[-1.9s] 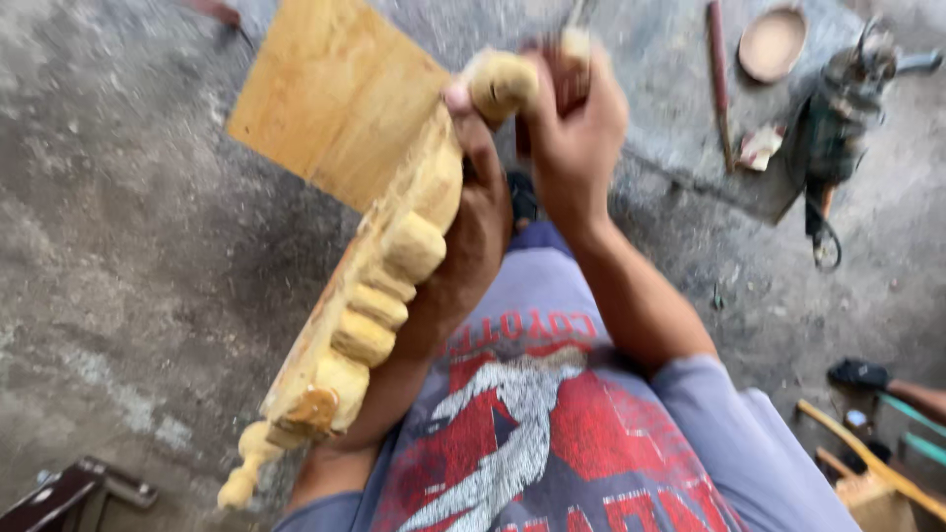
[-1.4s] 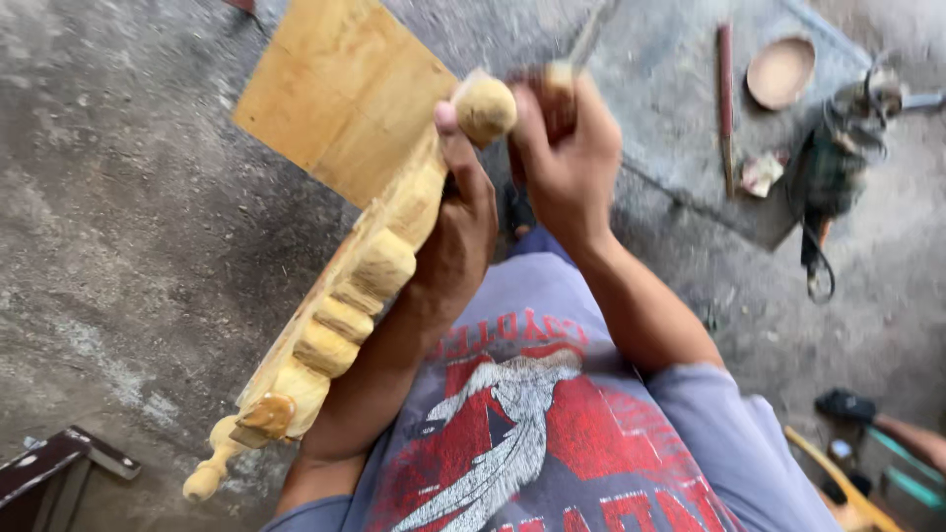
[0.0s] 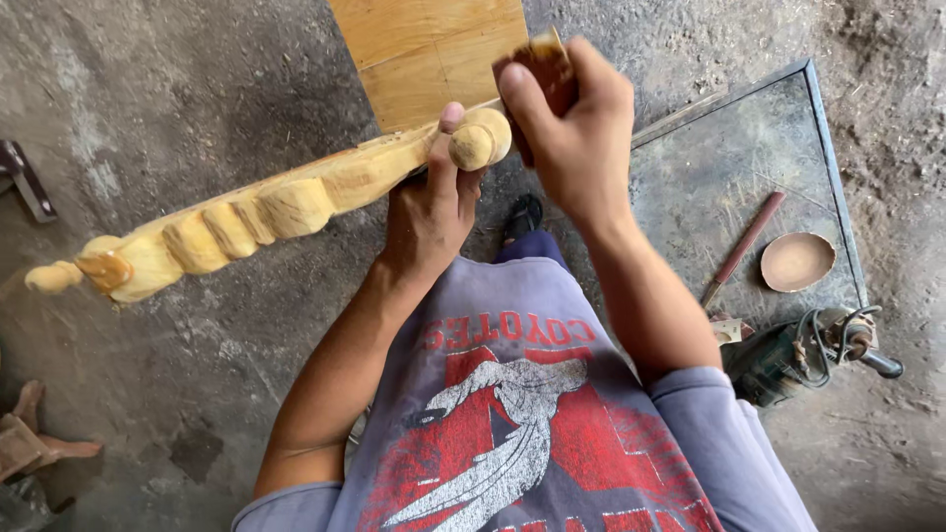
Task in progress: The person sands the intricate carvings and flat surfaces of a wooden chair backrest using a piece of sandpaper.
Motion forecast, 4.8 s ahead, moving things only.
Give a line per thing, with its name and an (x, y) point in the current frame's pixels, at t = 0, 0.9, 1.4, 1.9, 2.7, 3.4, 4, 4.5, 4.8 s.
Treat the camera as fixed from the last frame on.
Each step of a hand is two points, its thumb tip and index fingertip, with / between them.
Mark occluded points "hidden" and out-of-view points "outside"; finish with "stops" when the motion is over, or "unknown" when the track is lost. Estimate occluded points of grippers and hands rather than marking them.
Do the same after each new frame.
piece of reddish-brown sandpaper: (541, 71) (615, 135) (538, 148) (516, 217) (464, 192) (437, 164) (440, 172) (457, 169) (478, 189)
left hand: (484, 156)/(453, 110) (484, 159)/(454, 112) (484, 156)/(448, 109) (435, 167)/(423, 119) (403, 236)/(365, 215) (425, 213)/(403, 192) (418, 201)/(364, 170) (392, 182)/(354, 154) (396, 182)/(354, 152)
right hand: (517, 73)/(523, 86) (589, 131)/(596, 137) (518, 139)/(522, 157) (491, 214)/(514, 209) (476, 189)/(474, 201) (459, 189)/(436, 189) (462, 178)/(446, 180) (480, 169)/(479, 172) (493, 188)/(491, 185)

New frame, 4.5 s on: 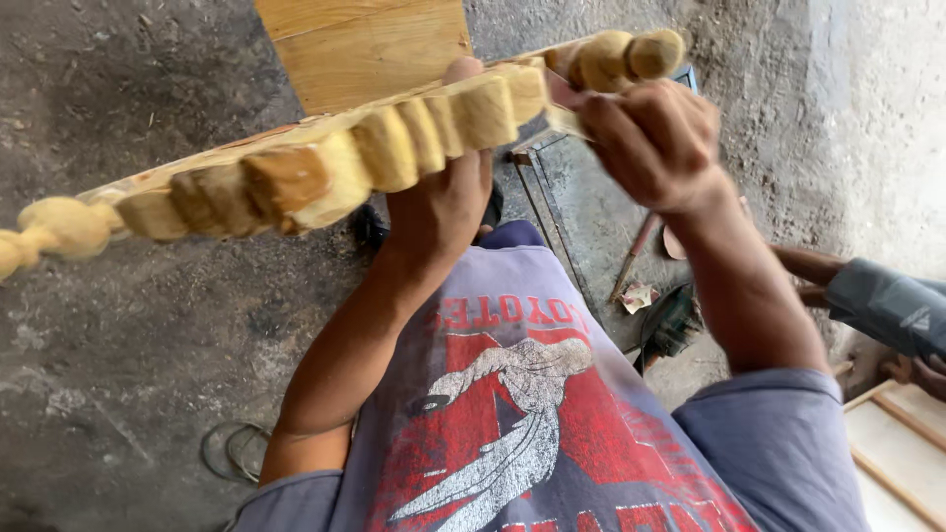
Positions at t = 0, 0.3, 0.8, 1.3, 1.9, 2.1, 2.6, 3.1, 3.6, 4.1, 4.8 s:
piece of reddish-brown sandpaper: (563, 103) (587, 125) (616, 123) (572, 85) (582, 82) (617, 106) (601, 114) (679, 102) (652, 119) (578, 114) (713, 83)
left hand: (491, 114)/(482, 68) (498, 114)/(486, 65) (498, 107)/(486, 62) (507, 115)/(494, 67) (489, 107)/(479, 58) (490, 111)/(478, 57) (503, 125)/(489, 87) (500, 103)/(484, 57) (499, 106)/(478, 58) (518, 105)/(480, 58) (525, 97)/(495, 52)
right hand: (586, 106)/(598, 104) (601, 126)/(612, 118) (620, 121)/(640, 122) (578, 100)/(587, 93) (579, 81)/(585, 92) (615, 110)/(636, 138) (604, 120)/(629, 116) (669, 89)/(693, 94) (672, 109)/(684, 96) (606, 107)/(621, 108) (688, 79)/(711, 83)

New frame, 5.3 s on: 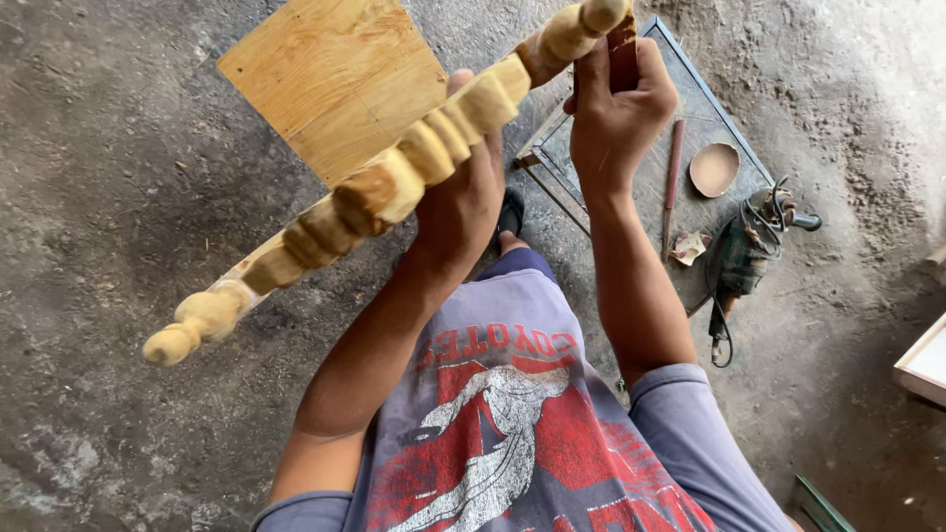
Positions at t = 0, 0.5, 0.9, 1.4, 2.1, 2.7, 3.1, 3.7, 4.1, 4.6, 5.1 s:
piece of reddish-brown sandpaper: (622, 52) (601, 79) (602, 87) (603, 97) (641, 106) (633, 133) (634, 144) (532, 195) (534, 169) (537, 129) (554, 88)
left hand: (490, 121)/(471, 86) (489, 143)/(480, 110) (487, 145)/(474, 108) (474, 131)/(461, 94) (506, 146)/(474, 107) (621, 158)/(589, 157) (618, 150)/(589, 160) (517, 201)/(514, 201) (525, 197)/(545, 184) (508, 197)/(459, 136) (480, 144)/(469, 154)
right hand: (592, 34)/(597, 76) (603, 61)/(588, 73) (530, 63)/(543, 61) (581, 89)/(603, 108) (608, 122)/(624, 109) (631, 152)/(625, 131) (619, 170)/(613, 153) (565, 209)/(583, 196) (535, 258)/(532, 189) (532, 114)/(547, 84) (567, 88)/(591, 58)

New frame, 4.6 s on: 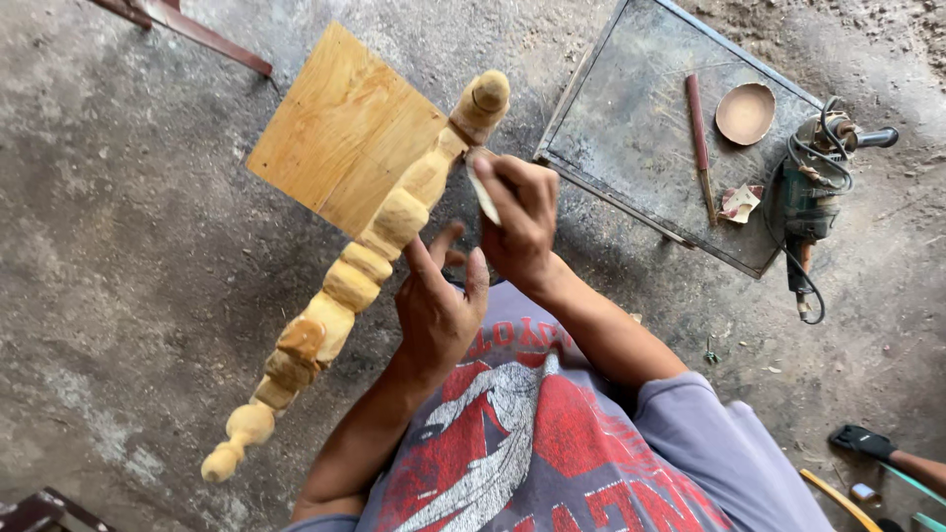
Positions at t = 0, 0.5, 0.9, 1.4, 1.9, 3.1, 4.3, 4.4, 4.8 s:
piece of reddish-brown sandpaper: (482, 189) (488, 146) (482, 175) (524, 134) (535, 158) hidden (513, 189) (489, 182) (428, 140)
left hand: (478, 253)/(413, 218) (440, 212)/(432, 224) (438, 230)/(425, 223) (432, 228)/(404, 195) (430, 233)/(406, 204) (428, 237)/(411, 213) (421, 238)/(413, 233) (425, 241)/(415, 231) (436, 224)/(426, 234)
right hand: (476, 174)/(475, 151) (503, 140)/(511, 112) (494, 145)/(505, 118) (505, 151)/(516, 124) (530, 160)/(532, 135) (476, 174)/(501, 151) (511, 204)/(474, 179) (507, 205)/(465, 172) (465, 175)/(433, 143)

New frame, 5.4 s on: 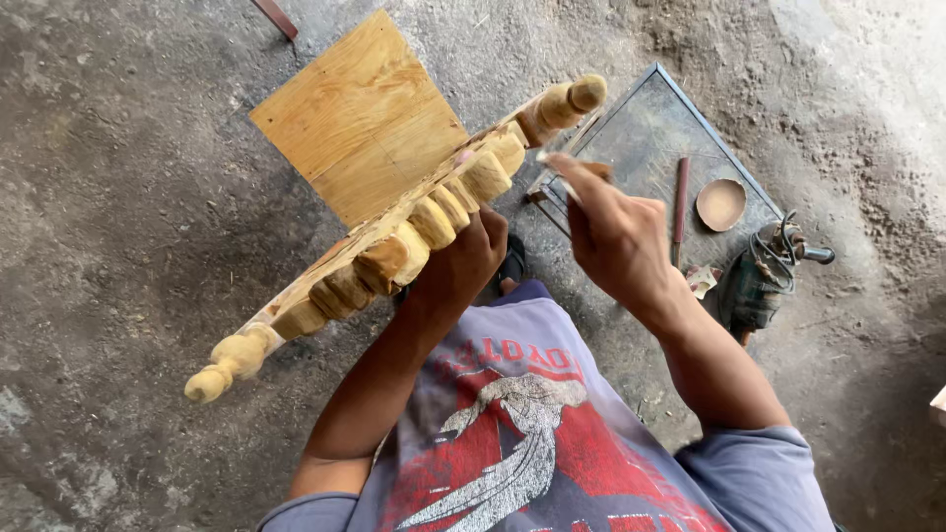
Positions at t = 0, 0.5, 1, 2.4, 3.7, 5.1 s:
piece of reddish-brown sandpaper: (579, 173) (631, 183) (615, 202) (561, 148) (668, 98) hidden
left hand: (480, 204)/(466, 216) (572, 239)/(567, 213) (595, 216)/(587, 209) (486, 195)/(458, 164) (494, 180)/(472, 154) (484, 198)/(469, 169)
right hand: (565, 191)/(549, 152) (631, 191)/(621, 181) (608, 214)/(603, 205) (564, 137)/(562, 135) (624, 100)/(632, 101) (581, 155)/(573, 168)

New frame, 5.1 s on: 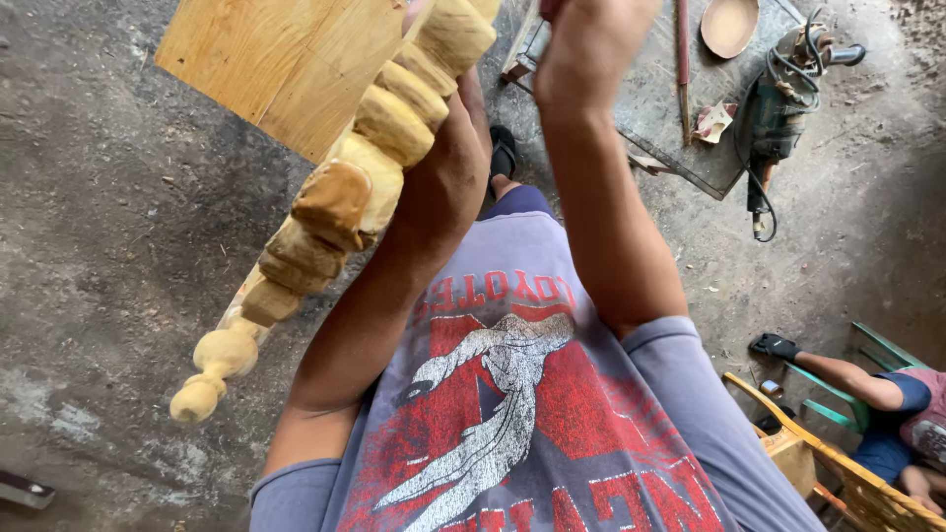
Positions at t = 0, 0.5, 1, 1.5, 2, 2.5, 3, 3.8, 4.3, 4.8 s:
piece of reddish-brown sandpaper: hidden (550, 20) (511, 35) (524, 11) outside outside (513, 12) outside outside outside
left hand: (455, 81)/(423, 42) (431, 72)/(400, 31) (434, 71)/(397, 31) (427, 87)/(390, 47) (430, 80)/(392, 38) (438, 77)/(401, 35) (448, 64)/(408, 19) (455, 58)/(412, 14) (451, 50)/(405, 6) (451, 55)/(412, 14)
right hand: outside/(561, 5) outside (503, 7)/outside outside outside outside outside outside outside outside

